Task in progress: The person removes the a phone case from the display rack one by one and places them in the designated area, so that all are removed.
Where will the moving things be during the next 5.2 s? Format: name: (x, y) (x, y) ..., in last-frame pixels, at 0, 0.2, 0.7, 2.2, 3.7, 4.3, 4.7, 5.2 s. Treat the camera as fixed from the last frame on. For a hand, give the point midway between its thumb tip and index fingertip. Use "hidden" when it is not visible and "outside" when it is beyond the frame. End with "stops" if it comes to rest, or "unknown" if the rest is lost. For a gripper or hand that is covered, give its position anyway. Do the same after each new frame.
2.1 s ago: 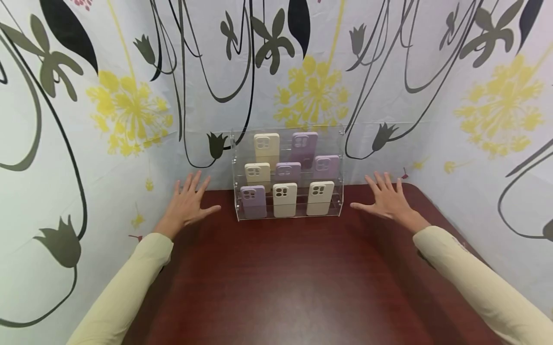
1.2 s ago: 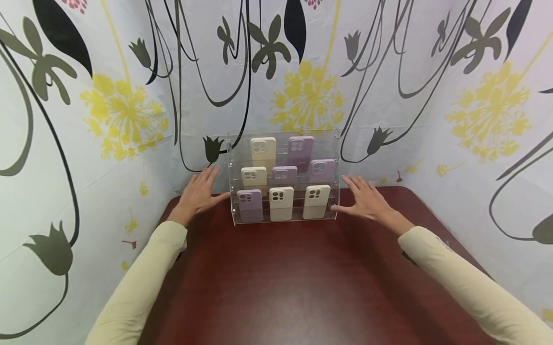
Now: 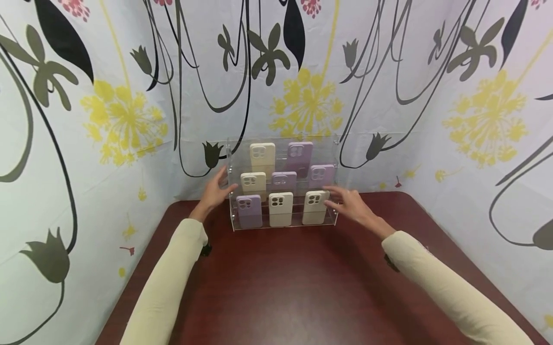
cream phone case: (315, 207) (316, 207) (315, 207) (306, 194) (240, 234) (226, 249) (218, 255) (215, 259)
right hand: (328, 196) (328, 195) (329, 194) (322, 175) (253, 213) (239, 225) (234, 232) (232, 237)

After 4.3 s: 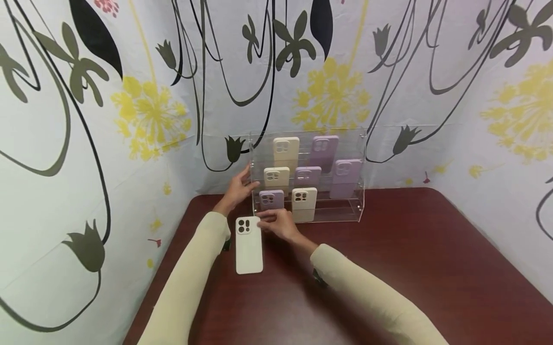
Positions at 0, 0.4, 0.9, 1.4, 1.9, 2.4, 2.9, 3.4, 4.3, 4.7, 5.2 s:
cream phone case: (249, 244) (241, 250) (238, 254) stops
right hand: (262, 221) (257, 227) (254, 233) (257, 232) (272, 230) (293, 222) (313, 215) (328, 199) (320, 190) stops

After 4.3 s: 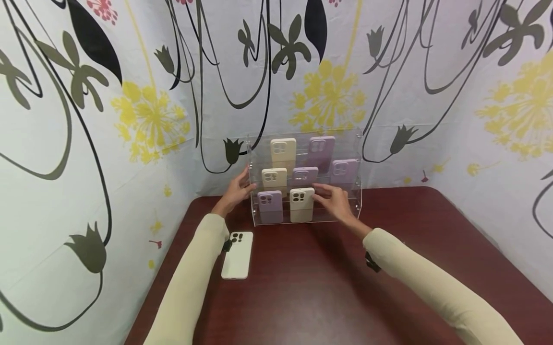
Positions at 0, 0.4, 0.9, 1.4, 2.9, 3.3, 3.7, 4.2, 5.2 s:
cream phone case: (302, 205) (301, 205) (301, 202) (296, 195) (276, 209) (270, 219) (268, 232) (264, 244) (260, 251)
right hand: (318, 190) (315, 191) (315, 188) (312, 180) (290, 188) (283, 198) (280, 210) (277, 222) (274, 230)

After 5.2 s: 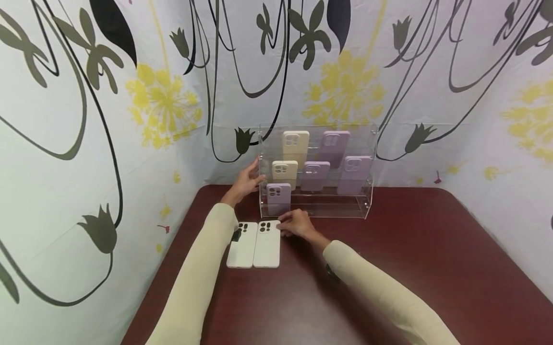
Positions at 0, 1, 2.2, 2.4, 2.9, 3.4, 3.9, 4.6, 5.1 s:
purple phone case: (278, 199) (278, 199) (279, 198) (280, 196) (282, 190) (283, 185) (287, 193) (292, 212) (293, 221)
right hand: (282, 224) (292, 210) (292, 186) (293, 185) (294, 178) (297, 171) (300, 176) (305, 192) (307, 202)

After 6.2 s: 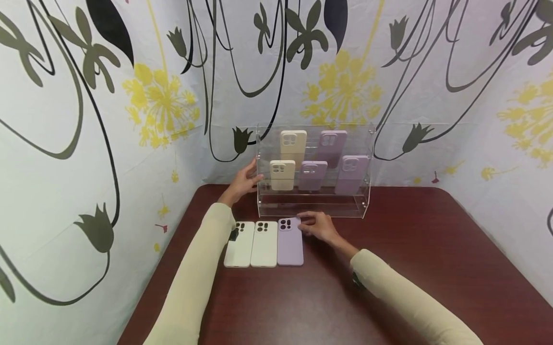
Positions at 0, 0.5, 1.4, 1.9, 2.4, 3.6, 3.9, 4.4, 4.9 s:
purple phone case: (351, 174) (351, 174) (351, 174) (351, 174) (351, 174) (351, 175) (349, 173) (350, 165) (349, 162)
right hand: (303, 222) (304, 225) (320, 220) (342, 207) (360, 191) (369, 163) (368, 163) (369, 156) (369, 153)

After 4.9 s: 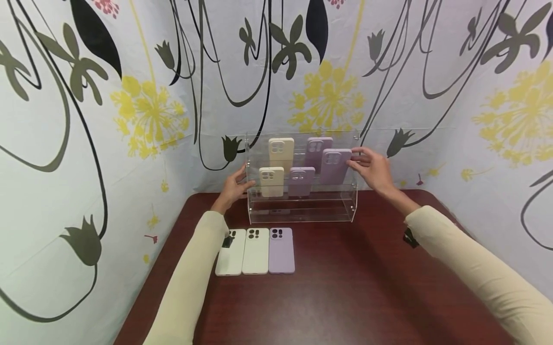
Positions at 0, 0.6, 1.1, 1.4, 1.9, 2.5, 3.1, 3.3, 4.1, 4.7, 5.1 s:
purple phone case: (334, 167) (323, 180) (314, 204) (310, 214) (309, 227) (307, 237) (307, 247) stops
right hand: (353, 157) (342, 167) (329, 187) (325, 197) (323, 209) (320, 219) (318, 230) (317, 231) (322, 217) (322, 187) (319, 175)

